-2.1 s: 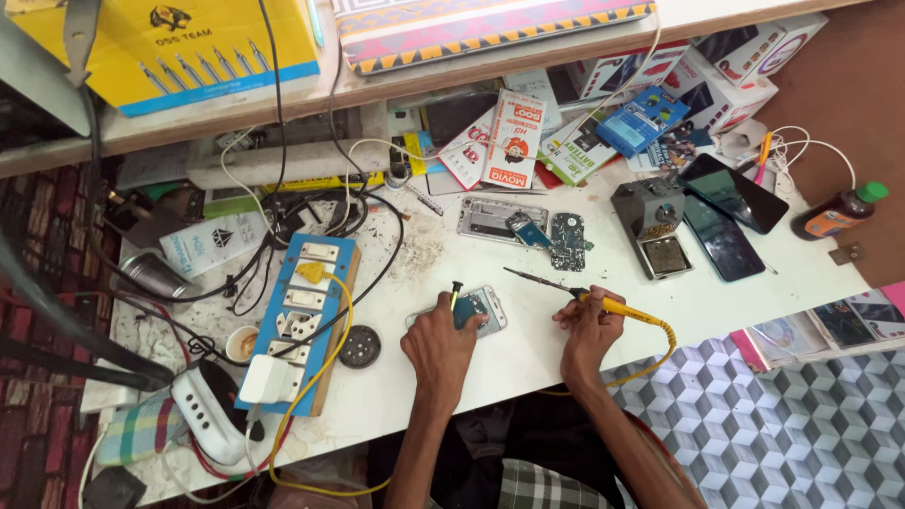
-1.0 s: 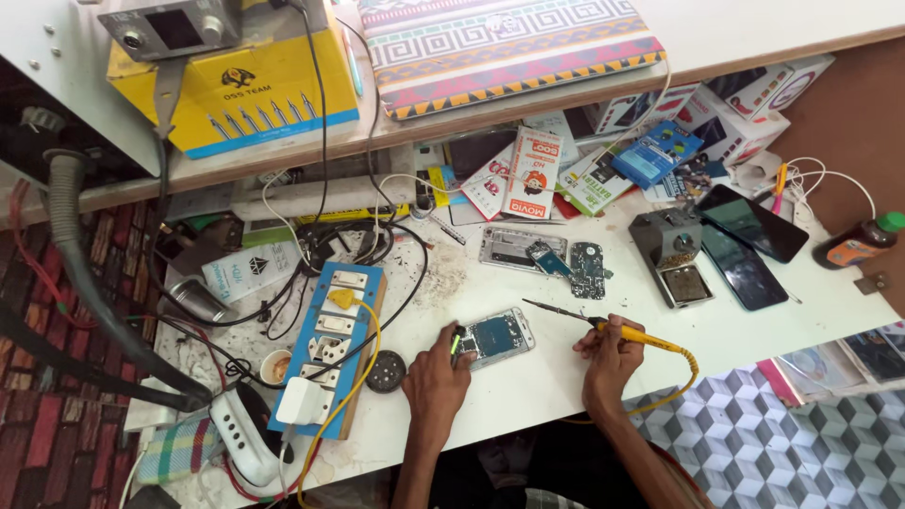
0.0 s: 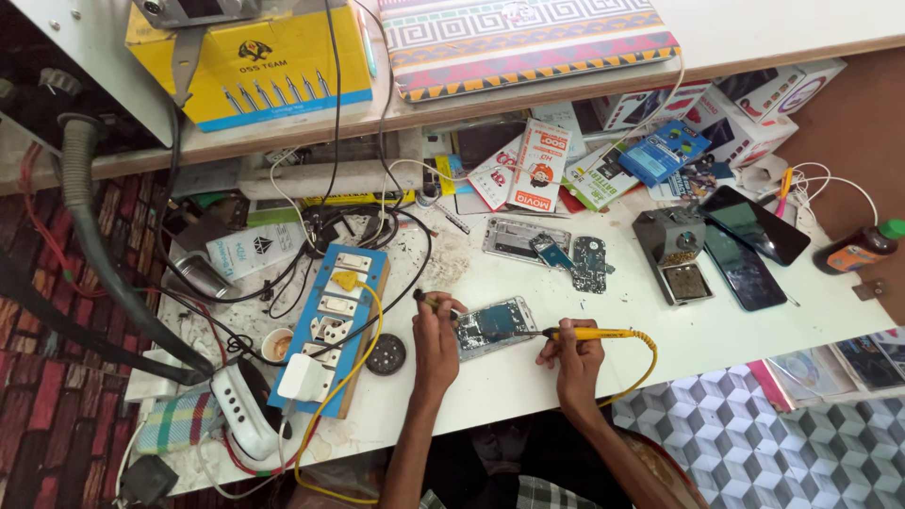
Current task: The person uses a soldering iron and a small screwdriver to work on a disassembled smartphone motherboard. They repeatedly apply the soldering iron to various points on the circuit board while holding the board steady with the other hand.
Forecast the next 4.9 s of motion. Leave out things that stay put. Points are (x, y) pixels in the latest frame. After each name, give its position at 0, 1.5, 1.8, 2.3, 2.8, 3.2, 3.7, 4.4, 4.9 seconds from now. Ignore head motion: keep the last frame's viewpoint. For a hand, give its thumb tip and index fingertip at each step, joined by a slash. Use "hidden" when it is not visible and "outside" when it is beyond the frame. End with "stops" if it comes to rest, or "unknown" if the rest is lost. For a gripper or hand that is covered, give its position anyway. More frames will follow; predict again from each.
left hand: (446, 298)/(451, 299) (454, 307)/(433, 283) (452, 308)/(431, 284) (450, 312)/(430, 289) stops

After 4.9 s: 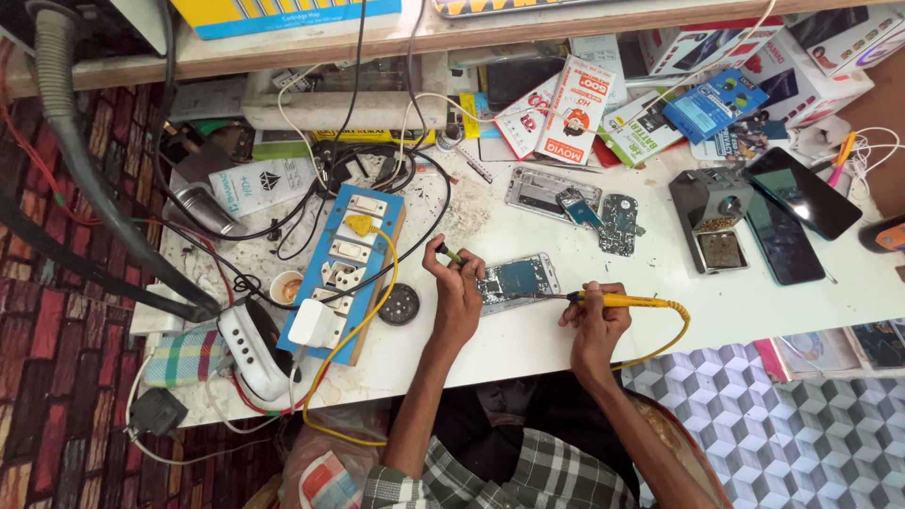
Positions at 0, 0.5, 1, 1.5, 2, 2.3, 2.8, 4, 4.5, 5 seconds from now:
yellow soldering iron: (594, 298) (585, 300) (575, 323) (556, 335) (551, 343) (553, 346) (555, 336) (571, 329) (582, 321) (599, 310)
right hand: (594, 285)/(585, 294) (583, 288)/(578, 298) (564, 313)/(567, 309) (539, 327)/(541, 324) (534, 328)/(544, 325) (537, 329)/(548, 330) (540, 327)/(549, 320) (558, 315)/(562, 318) (573, 313)/(574, 313) (597, 298)/(590, 304)

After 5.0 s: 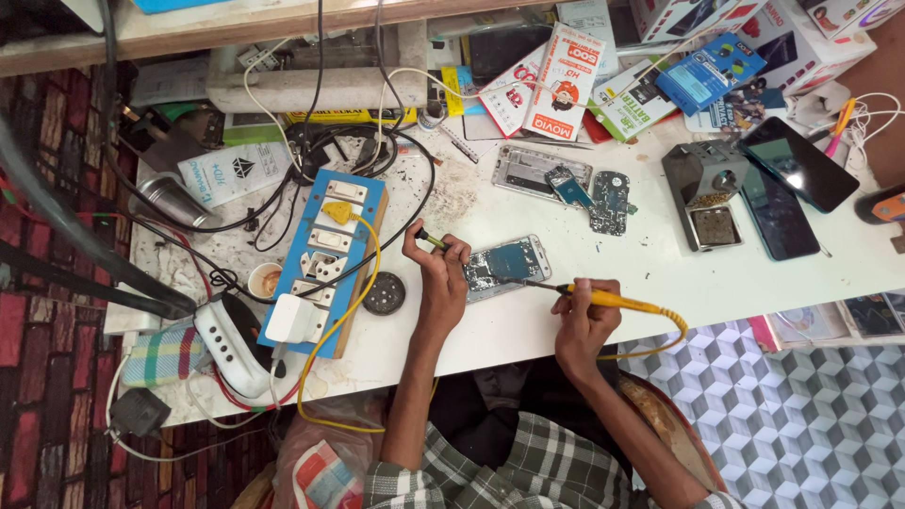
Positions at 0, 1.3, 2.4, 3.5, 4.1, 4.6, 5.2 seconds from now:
small green and black screwdriver: (436, 242) (447, 232) (432, 257) (434, 257) (439, 260) (435, 260) (429, 254)
left hand: (452, 246)/(432, 222) (463, 236)/(443, 210) (451, 259)/(424, 234) (450, 257)/(427, 238) (452, 266)/(435, 245) (452, 263)/(432, 245) (448, 259)/(422, 236)
right hand: (583, 282)/(577, 288) (609, 270)/(590, 278) (598, 268)/(586, 277) (576, 263)/(576, 265) (571, 271)/(578, 271) (582, 265)/(580, 273) (574, 272)/(579, 276)

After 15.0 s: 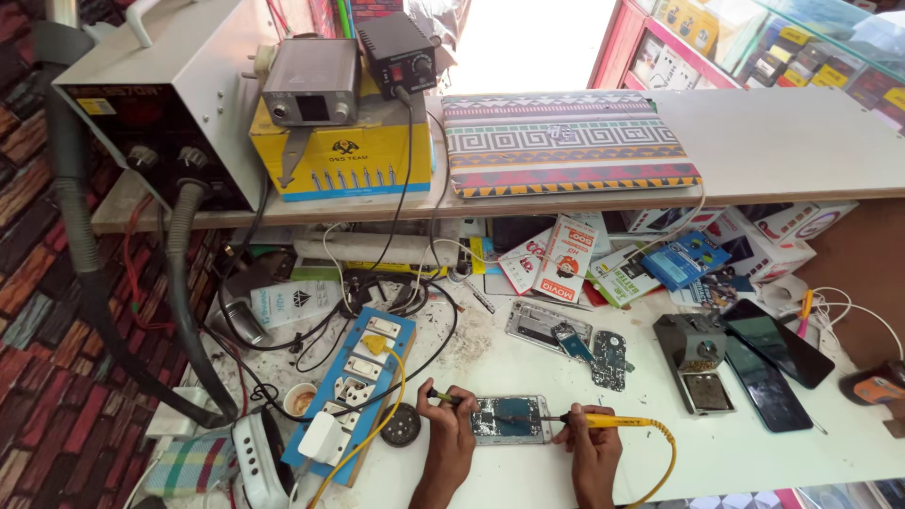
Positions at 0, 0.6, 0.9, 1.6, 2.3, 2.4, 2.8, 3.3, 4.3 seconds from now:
yellow soldering iron: (584, 420) (589, 419) (589, 415) (646, 417) (639, 414) (644, 419) (642, 419) (637, 415) (601, 409)
small green and black screwdriver: (445, 397) (448, 402) (445, 390) (460, 349) (477, 355) (478, 358) (473, 348) (478, 354) (456, 385)
opened white smartphone with exposed motherboard: (508, 420) (508, 420) (508, 420) (517, 407) (536, 405) (535, 408) (529, 403) (509, 417) (507, 419)
left hand: (467, 403)/(442, 382) (470, 405)/(444, 386) (466, 394)/(442, 373) (473, 350)/(454, 329) (493, 357)/(472, 341) (497, 357)/(474, 341) (491, 345)/(468, 337) (495, 361)/(475, 343) (476, 384)/(458, 370)
right hand: (577, 408)/(575, 414) (582, 408)/(579, 417) (584, 405)/(579, 414) (650, 405)/(643, 407) (641, 402)/(632, 406) (650, 405)/(641, 409) (653, 408)/(639, 412) (644, 404)/(630, 407) (599, 393)/(595, 406)

